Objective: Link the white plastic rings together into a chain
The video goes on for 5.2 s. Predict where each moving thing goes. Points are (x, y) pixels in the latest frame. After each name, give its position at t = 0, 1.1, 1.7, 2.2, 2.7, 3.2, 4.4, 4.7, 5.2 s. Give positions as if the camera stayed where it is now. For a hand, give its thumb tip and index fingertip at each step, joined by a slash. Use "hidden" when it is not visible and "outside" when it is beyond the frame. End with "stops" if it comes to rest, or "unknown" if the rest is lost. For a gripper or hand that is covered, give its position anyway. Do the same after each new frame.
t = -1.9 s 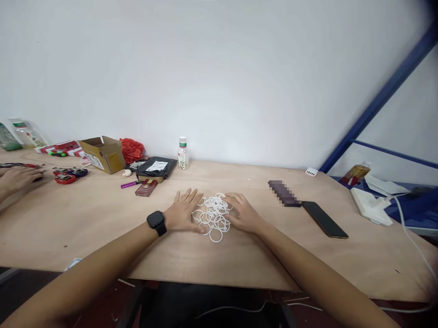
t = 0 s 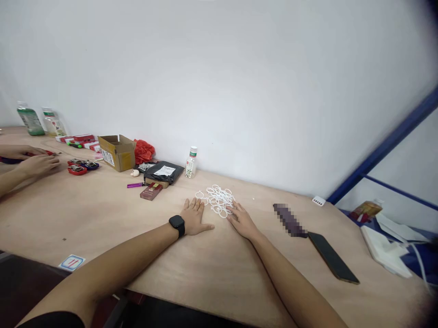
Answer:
white plastic ring: hidden (231, 209) (232, 205) (228, 202) (224, 204) (220, 210) (226, 223) (224, 219) (220, 219)
left hand: (215, 226)/(206, 203) (219, 227)/(219, 212) (218, 218)/(215, 204) (222, 218)/(217, 205) (221, 225)/(227, 207) (219, 217)/(221, 211) (220, 216)/(221, 215) (218, 214)/(217, 214) (218, 215)/(217, 216)
right hand: (229, 216)/(226, 206) (236, 215)/(234, 214) (233, 210)/(231, 209) (228, 209)/(224, 203) (222, 210)/(220, 198) (222, 211)/(222, 214) (224, 213)/(221, 216) (218, 220)/(217, 209) (219, 220)/(215, 211)

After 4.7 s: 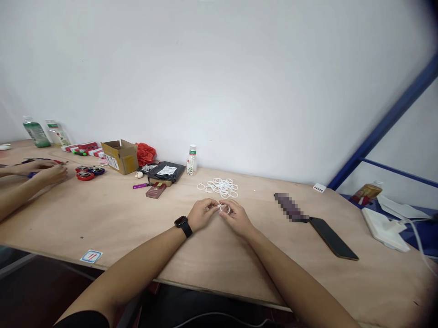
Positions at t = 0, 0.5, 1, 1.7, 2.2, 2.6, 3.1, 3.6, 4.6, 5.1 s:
white plastic ring: (224, 209) (220, 209) (215, 218) (211, 223) stops
white plastic ring: hidden hidden (231, 194) (215, 197) (213, 205) (211, 207) (208, 215) (207, 215) (204, 219) (204, 219)
white plastic ring: hidden hidden hidden hidden hidden hidden hidden (231, 196) (211, 201) (211, 203)
left hand: (219, 207)/(219, 207) (219, 208)/(219, 209) (209, 217)/(210, 215) (210, 199)/(214, 194) (213, 202)/(215, 204) (213, 204)/(212, 206) (219, 228)/(219, 212) (217, 220)/(217, 216) (213, 207)/(212, 194) (216, 208)/(215, 200)
right hand: (220, 212)/(219, 202) (220, 212)/(216, 204) (231, 198)/(229, 191) (220, 205)/(218, 201) (216, 208)/(212, 200) (215, 210)/(211, 204) (222, 204)/(218, 201) (232, 198)/(230, 196) (217, 205)/(213, 203) (217, 206)/(215, 206)

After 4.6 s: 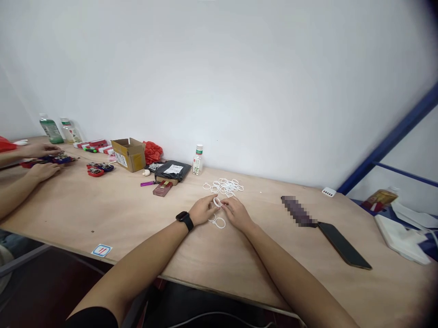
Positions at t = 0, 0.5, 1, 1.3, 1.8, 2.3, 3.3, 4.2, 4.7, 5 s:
white plastic ring: (217, 201) (217, 203) (215, 217) (215, 216) (213, 220) hidden hidden hidden hidden hidden
white plastic ring: hidden hidden (232, 196) (230, 196) (216, 202) (221, 224) (223, 230) stops
white plastic ring: hidden hidden hidden hidden hidden hidden (223, 195) (219, 202) (221, 204) (221, 210)
left hand: (220, 208)/(218, 195) (222, 209)/(221, 201) (222, 225)/(222, 213) (224, 221)/(222, 214) (221, 207)/(224, 208) (222, 213)/(217, 213) (218, 207)/(219, 198) (220, 203)/(219, 204) (220, 203)/(220, 203) (219, 206)/(220, 207)
right hand: (223, 205)/(219, 204) (224, 206)/(221, 207) (233, 202)/(231, 196) (231, 202)/(229, 199) (222, 206)/(219, 202) (226, 202)/(224, 199) (228, 199)/(226, 191) (224, 208)/(219, 199) (227, 203)/(226, 193) (235, 202)/(232, 195)

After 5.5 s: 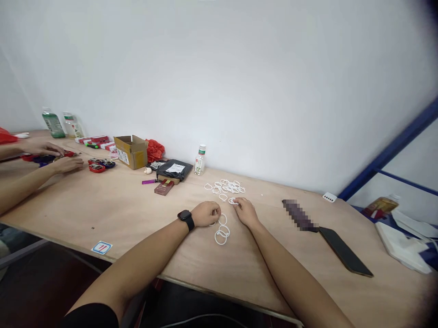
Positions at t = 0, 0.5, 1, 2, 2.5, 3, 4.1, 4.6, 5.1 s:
white plastic ring: (232, 200) (233, 201) (223, 202) (219, 202) (216, 202) (211, 196) hidden hidden hidden
white plastic ring: hidden (235, 198) (225, 201) (226, 202) (229, 202) (232, 202) (221, 205) (222, 207) (218, 217)
left hand: (216, 216)/(220, 216) (220, 214)/(221, 215) (222, 209)/(220, 208) (218, 203)/(217, 202) (221, 199)/(213, 198) (212, 202)/(210, 188) (216, 206)/(221, 200) (221, 207)/(222, 208) (224, 217)/(221, 216)
right hand: (236, 205)/(232, 202) (237, 198)/(233, 195) (228, 203)/(226, 200) (228, 201)/(227, 205) (231, 199)/(232, 207) (234, 199)/(233, 197) (227, 208)/(228, 213) (227, 207)/(228, 214) (231, 206)/(222, 198)

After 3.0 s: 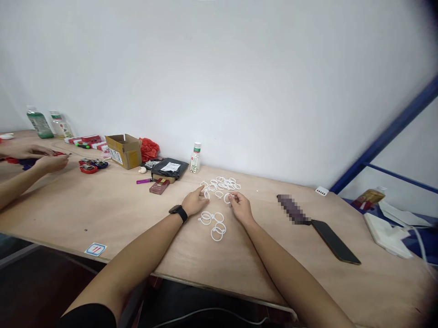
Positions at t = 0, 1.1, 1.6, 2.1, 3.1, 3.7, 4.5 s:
white plastic ring: (228, 199) (217, 202) (217, 204) (214, 214) stops
left hand: (208, 199)/(205, 185) (212, 203)/(217, 197) (217, 203)/(218, 204) (219, 213)/(217, 212) (206, 192)/(209, 191) (206, 194)/(206, 194) (219, 199)/(219, 200)
right hand: (230, 195)/(229, 194) (223, 204)/(224, 210) (222, 203)/(223, 210) (226, 202)/(217, 195) (226, 199)/(222, 196) (226, 200)/(222, 200) (223, 198)/(222, 200)

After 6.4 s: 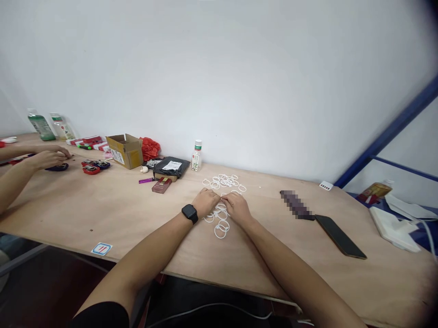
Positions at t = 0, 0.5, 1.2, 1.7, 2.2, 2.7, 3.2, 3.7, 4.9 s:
white plastic ring: (242, 189) (240, 189) (219, 191) (219, 193) (220, 196) (218, 196) (218, 197) (221, 201) hidden
left hand: (219, 202)/(218, 203) (221, 205)/(217, 205) (217, 195)/(219, 190) (219, 192)/(221, 195) (220, 195)/(222, 193) (220, 192)/(219, 194) (219, 192)/(219, 193) (215, 196)/(217, 196) (223, 201)/(227, 198)
right hand: (221, 199)/(219, 200) (240, 194)/(238, 188) (227, 198)/(220, 194) (225, 201)/(216, 199) (222, 205)/(217, 207) (220, 205)/(214, 203) (221, 205)/(214, 204) (235, 199)/(231, 198) (227, 200)/(225, 199)

